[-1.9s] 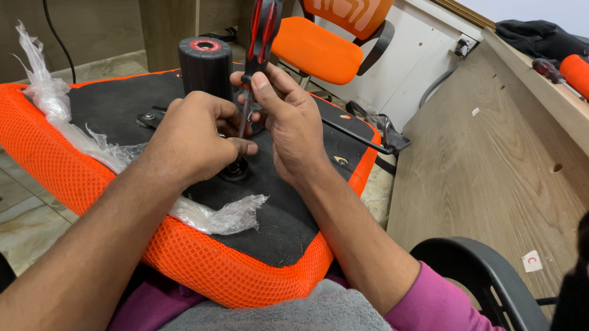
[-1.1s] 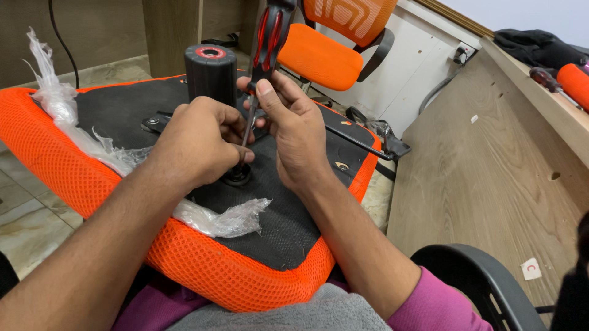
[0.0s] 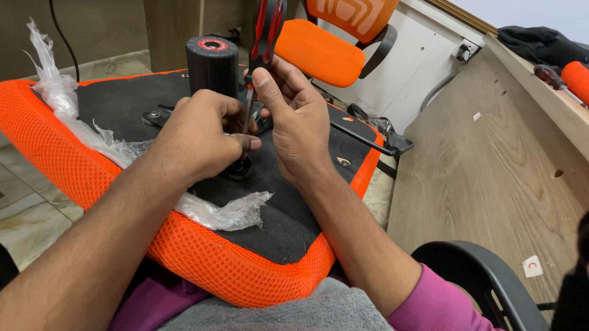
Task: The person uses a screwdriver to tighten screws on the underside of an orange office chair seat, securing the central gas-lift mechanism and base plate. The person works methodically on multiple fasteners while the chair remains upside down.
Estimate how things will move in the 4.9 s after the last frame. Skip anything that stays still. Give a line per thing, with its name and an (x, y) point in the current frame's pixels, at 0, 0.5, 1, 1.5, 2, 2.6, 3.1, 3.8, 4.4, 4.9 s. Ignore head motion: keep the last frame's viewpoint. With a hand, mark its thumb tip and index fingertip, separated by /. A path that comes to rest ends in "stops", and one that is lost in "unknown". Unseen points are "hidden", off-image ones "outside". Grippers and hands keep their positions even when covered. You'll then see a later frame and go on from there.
left hand: (256, 145)/(249, 136) (254, 144)/(250, 132) (244, 136)/(249, 131) (247, 135)/(250, 133) (247, 151)/(246, 138) (251, 151)/(246, 132) (252, 147)/(253, 133) (256, 151)/(249, 136) (253, 153)/(248, 140) (254, 157)/(247, 139)
right hand: (260, 75)/(259, 54) (257, 75)/(256, 60) (254, 77)/(256, 60) (251, 77)/(245, 61) (263, 74)/(254, 57) (269, 73)/(260, 58) (264, 74)/(256, 49) (266, 71)/(254, 55) (262, 72)/(249, 57) (252, 77)/(258, 62)

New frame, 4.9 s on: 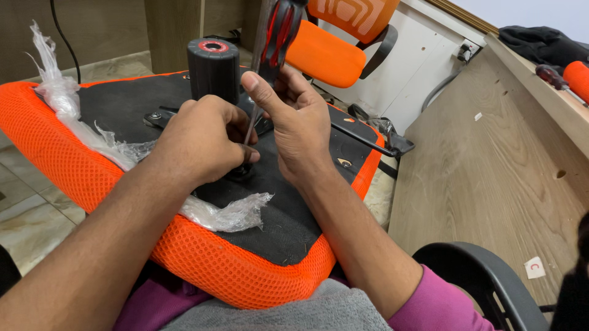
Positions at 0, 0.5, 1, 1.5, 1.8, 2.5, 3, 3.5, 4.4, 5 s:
red and black screwdriver: (266, 72) (261, 64) (251, 70) (257, 69) (255, 69) (260, 68) (254, 65) (255, 68) (258, 68) (261, 69)
left hand: (254, 160)/(247, 142) (252, 162)/(239, 146) (254, 151)/(246, 139) (251, 148)/(245, 138) (249, 149)/(246, 136) (252, 149)/(241, 141) (240, 144)/(241, 143) (253, 150)/(240, 137) (252, 145)/(242, 139) (246, 139)/(247, 143)
right hand: (252, 81)/(258, 66) (262, 76)/(259, 61) (259, 79)/(255, 57) (248, 80)/(253, 57) (261, 76)/(248, 61) (250, 79)/(254, 54) (249, 78)/(246, 62) (258, 80)/(250, 58) (245, 84)/(252, 58) (243, 79)/(247, 64)

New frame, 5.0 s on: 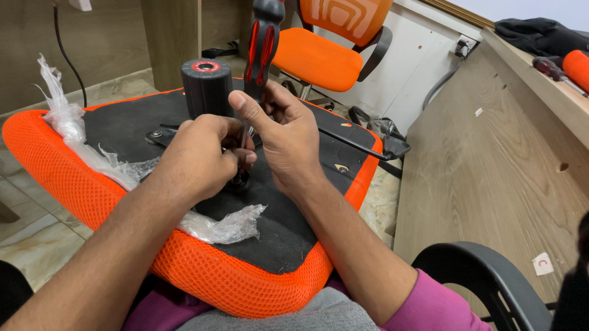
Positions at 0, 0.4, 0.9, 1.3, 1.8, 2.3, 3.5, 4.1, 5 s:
left hand: (243, 153)/(244, 157) (254, 162)/(243, 161) (247, 164)/(244, 153) (235, 164)/(241, 158) (246, 159)/(244, 154) (243, 157)/(246, 151) stops
right hand: (236, 98)/(239, 82) (247, 100)/(244, 78) (238, 101)/(236, 77) (241, 95)/(240, 78) (248, 93)/(241, 76) (248, 92)/(239, 70) (244, 93)/(241, 69) (246, 93)/(251, 68) (243, 98)/(245, 75)

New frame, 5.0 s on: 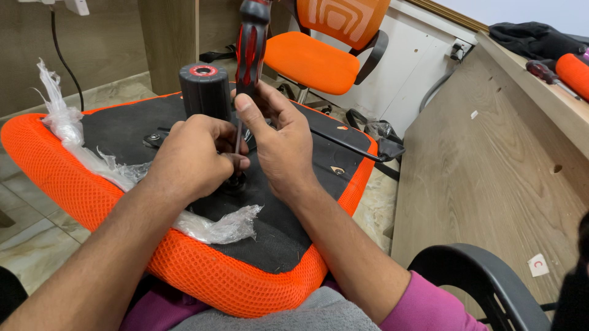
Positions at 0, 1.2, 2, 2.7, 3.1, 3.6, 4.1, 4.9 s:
left hand: (238, 161)/(240, 154) (236, 159)/(240, 155) (235, 162)/(237, 155) (241, 165)/(237, 157) (245, 167)/(240, 155) (242, 168)/(237, 157) (240, 166)/(238, 156) (246, 172)/(234, 163)
right hand: (240, 101)/(242, 79) (248, 97)/(231, 85) (239, 99)/(242, 78) (242, 94)/(239, 76) (250, 95)/(238, 78) (243, 96)/(239, 75) (235, 102)/(239, 82) (241, 103)/(232, 79)

